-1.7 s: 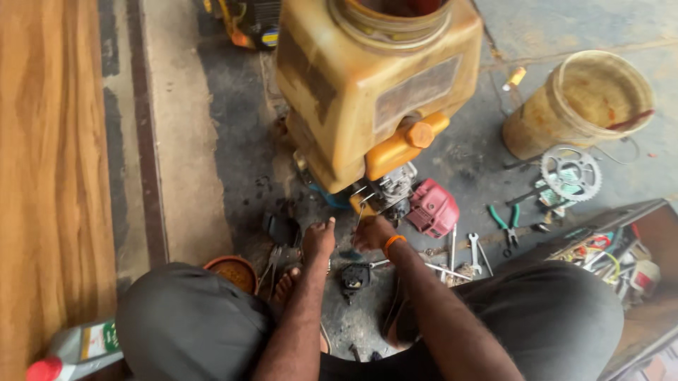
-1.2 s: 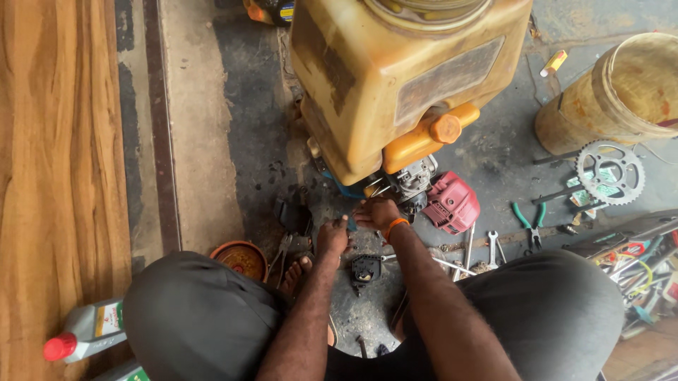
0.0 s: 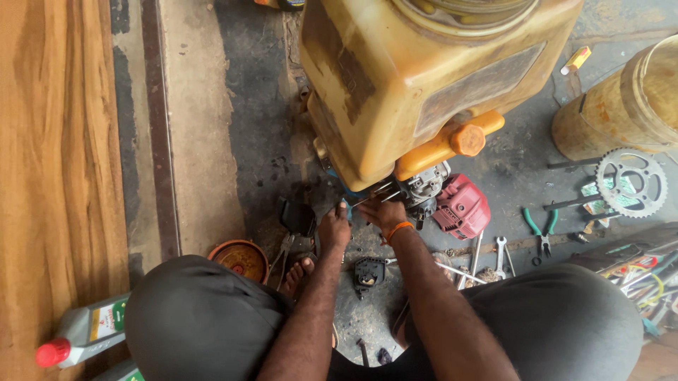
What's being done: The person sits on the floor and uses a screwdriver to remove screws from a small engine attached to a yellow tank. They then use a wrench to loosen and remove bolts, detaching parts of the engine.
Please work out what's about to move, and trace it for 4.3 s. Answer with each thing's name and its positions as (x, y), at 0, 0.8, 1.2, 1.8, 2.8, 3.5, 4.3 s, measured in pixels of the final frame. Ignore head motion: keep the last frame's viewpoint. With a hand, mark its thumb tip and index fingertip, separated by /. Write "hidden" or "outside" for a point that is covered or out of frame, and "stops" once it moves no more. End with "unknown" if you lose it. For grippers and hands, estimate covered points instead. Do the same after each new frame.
left hand: (345, 196)/(345, 203) (340, 185)/(351, 197) (339, 194)/(349, 194) (340, 193)/(352, 210) (333, 201)/(324, 194) (351, 195)/(336, 192) (346, 203)/(346, 205)

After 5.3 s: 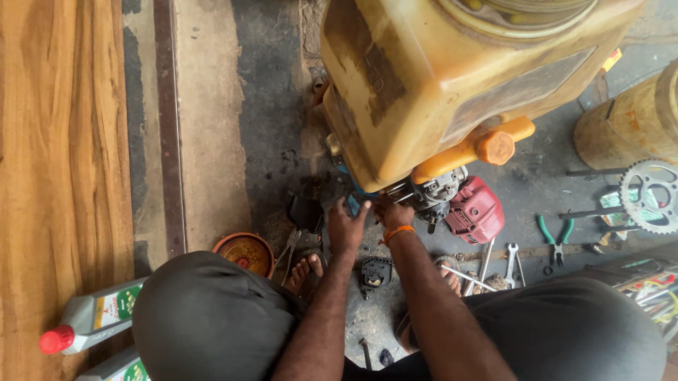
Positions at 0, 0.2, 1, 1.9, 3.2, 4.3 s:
left hand: (373, 196)/(342, 189) (354, 189)/(352, 192) (361, 193)/(333, 193) (350, 186)/(350, 204) (360, 194)/(338, 187) (366, 199)/(365, 192)

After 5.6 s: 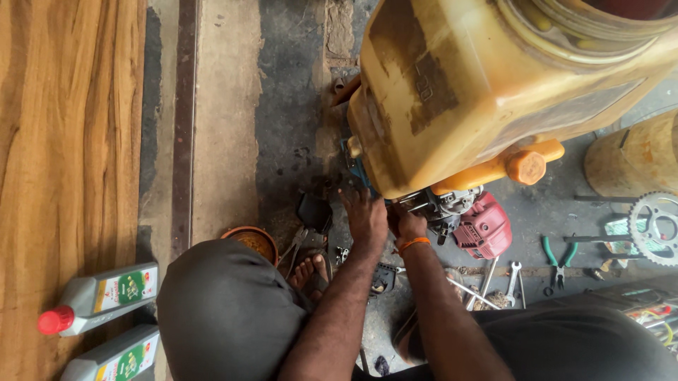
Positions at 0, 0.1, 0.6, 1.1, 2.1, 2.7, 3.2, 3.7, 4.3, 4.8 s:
teal-handled screwdriver: hidden hidden hidden hidden (547, 309) (598, 323) (594, 318) (594, 315) (594, 318) (602, 319)
left hand: (381, 202)/(379, 190) (379, 202)/(376, 194) (377, 203)/(375, 190) (378, 206)/(371, 200) (414, 199)/(408, 196) (424, 194)/(421, 201) (421, 196)/(419, 208) (422, 198)/(422, 204) (424, 204)/(415, 199) (422, 197)/(418, 198)
right hand: (396, 201)/(399, 201) (395, 201)/(397, 201) (395, 200)/(395, 202) (399, 201)/(397, 199) (499, 266)/(500, 264) (582, 273)/(575, 268) (570, 263)/(565, 257) (572, 259)/(567, 255) (568, 264)/(567, 258) (579, 263)/(572, 254)

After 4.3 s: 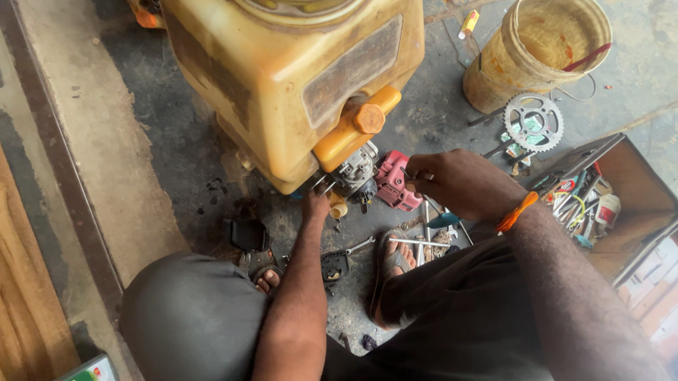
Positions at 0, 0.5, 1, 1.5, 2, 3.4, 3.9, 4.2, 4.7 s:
teal-handled screwdriver: (444, 220) (450, 218) (450, 218) (447, 229) (450, 235) (446, 231) (443, 231) (443, 231) (449, 235)
left hand: (332, 185)/(325, 184) (327, 179)/(326, 182) (314, 216)/(313, 228) (321, 234)/(318, 238) (309, 231)/(304, 234) (357, 190)/(312, 156) (352, 188)/(315, 162) (338, 191)/(303, 178) (277, 216)/(281, 218)
right hand: (408, 186)/(412, 181) (417, 181)/(415, 176) (412, 184)/(416, 176) (414, 192)/(413, 186) (416, 198)/(419, 190) (411, 195)/(413, 189) (407, 195)/(412, 193) (413, 195)/(413, 190) (418, 200)/(425, 198)

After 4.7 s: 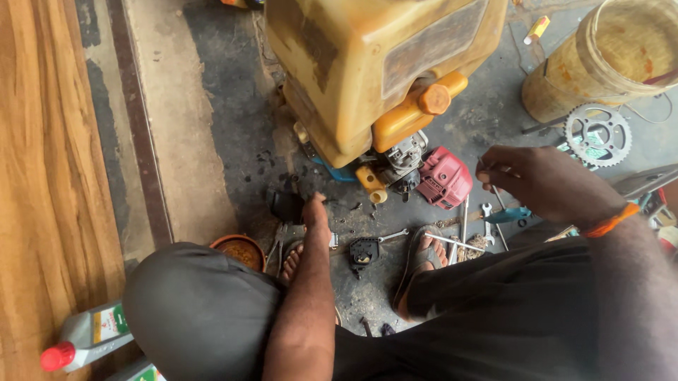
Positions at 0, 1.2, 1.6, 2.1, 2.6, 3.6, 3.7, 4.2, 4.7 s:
teal-handled screwdriver: (507, 215) (529, 213) hidden hidden hidden hidden hidden hidden hidden
left hand: (323, 189)/(326, 193) (304, 186)/(306, 189) (298, 75)/(287, 66) (232, 200)/(240, 194) (257, 208)/(249, 195) (356, 198)/(337, 179) (410, 174)/(412, 162) (377, 156)/(366, 152) (395, 143)/(382, 130)
right hand: (480, 176)/(486, 177) (517, 169)/(511, 168) (591, 180)/(575, 189) (482, 259)/(477, 267) (458, 267)/(454, 272) (492, 258)/(476, 258) (527, 242)/(496, 239) (617, 113)/(596, 84) (482, 189)/(489, 156)

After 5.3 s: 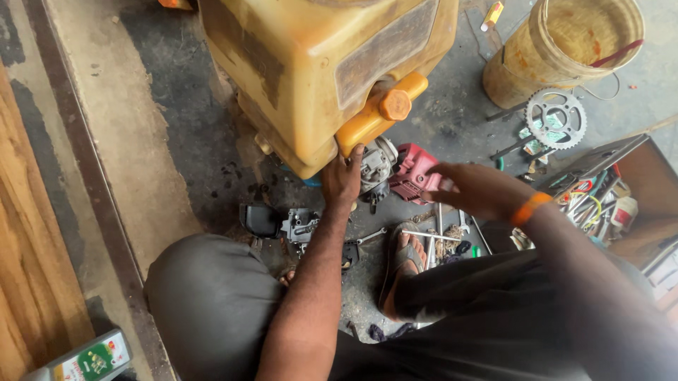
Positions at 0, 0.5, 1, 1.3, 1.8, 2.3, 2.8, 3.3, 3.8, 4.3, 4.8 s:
metal wrench: hidden hidden hidden hidden hidden hidden hidden (481, 273) (482, 274) (526, 218) (637, 75)
left hand: (363, 146)/(343, 134) (362, 148)/(344, 139) (362, 148)/(340, 135) (362, 148)/(338, 134) (362, 148)/(341, 132) (356, 160)/(353, 152) (367, 195)/(350, 188) (251, 172)/(237, 190) (234, 170)/(210, 165) (367, 196)/(338, 215) (358, 157)/(348, 147)
right hand: (429, 195)/(433, 176) (368, 147)/(371, 135) (351, 149)/(349, 137) (353, 143)/(358, 133) (376, 137)/(378, 135) (566, 117)/(555, 94) (511, 294)/(481, 281) (478, 294)/(476, 290) (482, 274)/(491, 278) (509, 244)/(509, 238) (620, 109)/(603, 91)

